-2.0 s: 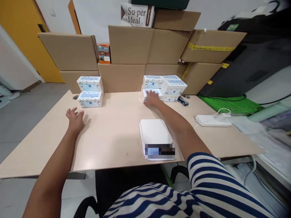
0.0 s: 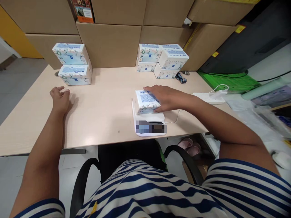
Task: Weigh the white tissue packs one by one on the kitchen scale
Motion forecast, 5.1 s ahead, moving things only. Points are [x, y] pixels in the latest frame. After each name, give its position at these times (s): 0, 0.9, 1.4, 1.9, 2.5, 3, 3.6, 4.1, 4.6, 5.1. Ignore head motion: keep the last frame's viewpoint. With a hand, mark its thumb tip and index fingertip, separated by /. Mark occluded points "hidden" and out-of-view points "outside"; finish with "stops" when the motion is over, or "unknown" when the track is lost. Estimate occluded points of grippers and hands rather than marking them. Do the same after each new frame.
white Manhua tissue pack: [147, 101] [156, 99] [156, 99] [156, 99] [156, 99] [144, 102] [87, 65] [70, 72] [65, 64] [65, 64]
left hand: [68, 92]/[64, 88] [67, 82]/[70, 87] [124, 97]/[125, 89] [126, 105]/[127, 90] [132, 105]/[129, 90] [141, 117]/[129, 89] [110, 99]/[99, 92] [112, 101]/[103, 96] [112, 102]/[105, 98] [108, 99]/[102, 95]
right hand: [152, 112]/[141, 89] [179, 85]/[172, 67] [183, 86]/[172, 71] [183, 88]/[171, 74] [178, 90]/[164, 76] [158, 109]/[149, 91] [98, 77]/[94, 53] [77, 78]/[79, 69] [86, 82]/[81, 67] [151, 85]/[149, 82]

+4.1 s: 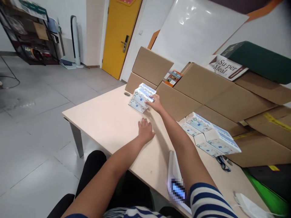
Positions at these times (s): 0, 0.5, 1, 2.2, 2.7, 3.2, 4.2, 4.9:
white Manhua tissue pack: [225, 144] [225, 144] [225, 144] [225, 144] hidden hidden [226, 142] [259, 155]
left hand: [155, 132]/[149, 123] [155, 133]/[149, 126] [153, 129]/[148, 122] [155, 129]/[150, 123] [154, 129]/[149, 124] [155, 129]/[150, 124] [156, 129]/[150, 123] [163, 133]/[159, 124]
right hand: [144, 102]/[148, 97] [148, 107]/[151, 97] [198, 145]/[195, 141] [234, 143]/[236, 147] unknown

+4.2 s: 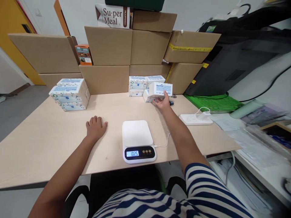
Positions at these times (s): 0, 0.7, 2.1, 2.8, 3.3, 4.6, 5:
white Manhua tissue pack: [161, 91] [167, 92] [143, 128] [143, 128] [143, 128] [143, 131] [140, 133]
left hand: [105, 122]/[100, 119] [110, 121]/[106, 115] [122, 139]/[121, 116] [117, 127]/[119, 117] [117, 129]/[117, 114] [132, 150]/[126, 121] [132, 149]/[124, 119]
right hand: [166, 90]/[161, 93] [171, 96]/[166, 93] [170, 109]/[174, 94] [165, 113]/[160, 103] [165, 113]/[163, 104] [155, 133]/[147, 116] [153, 140]/[144, 117]

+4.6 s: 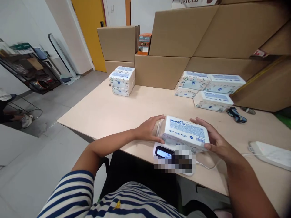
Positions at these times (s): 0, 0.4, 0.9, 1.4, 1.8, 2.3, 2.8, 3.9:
white Manhua tissue pack: [183, 133] [179, 133] [180, 134] [130, 113] [118, 101] [115, 97] [118, 92] [118, 92]
left hand: [163, 145]/[165, 115] [164, 145]/[163, 113] [165, 144]/[165, 113] [122, 120]/[124, 102] [116, 99]/[109, 95] [112, 101]/[110, 96] [114, 104]/[115, 104] [110, 97]/[110, 106]
right hand: [201, 142]/[193, 119] [196, 147]/[190, 118] [190, 150]/[190, 119] [133, 122]/[139, 101] [120, 106]/[122, 95] [117, 101]/[120, 94] [137, 102]/[136, 92] [182, 87]/[193, 74]

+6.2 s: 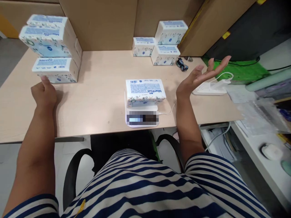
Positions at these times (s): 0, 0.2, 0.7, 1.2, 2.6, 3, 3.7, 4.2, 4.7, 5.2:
white Manhua tissue pack: [145, 92] [145, 92] [145, 92] [145, 91] [146, 90] [146, 90] [146, 91] [145, 91] [144, 93] [65, 61]
right hand: [180, 61]/[205, 45] [189, 64]/[197, 46] [156, 78]/[152, 61] [183, 69]/[160, 63] [153, 84]/[152, 66] [180, 70]/[158, 65] [152, 87]/[157, 62] [150, 89]/[158, 60] [146, 106]/[143, 78] [74, 76]/[58, 43]

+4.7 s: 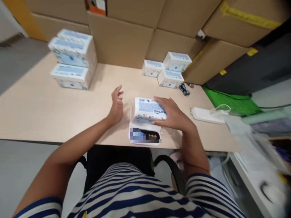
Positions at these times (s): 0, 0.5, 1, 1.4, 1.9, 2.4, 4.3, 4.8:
white Manhua tissue pack: [150, 110] [84, 68] [63, 68] [65, 63] stops
white Manhua tissue pack: [152, 68] [152, 68] [152, 68] [152, 68] [148, 71] [148, 73] [151, 107] [151, 107]
left hand: [115, 101]/[120, 86] [109, 95]/[115, 95] unknown
right hand: [150, 123]/[151, 96] [89, 83]/[82, 53] [61, 73]/[61, 58] [84, 58]/[87, 48] [146, 77]/[149, 67] [140, 77]/[145, 65] [183, 99]/[160, 92] [193, 95]/[169, 89]

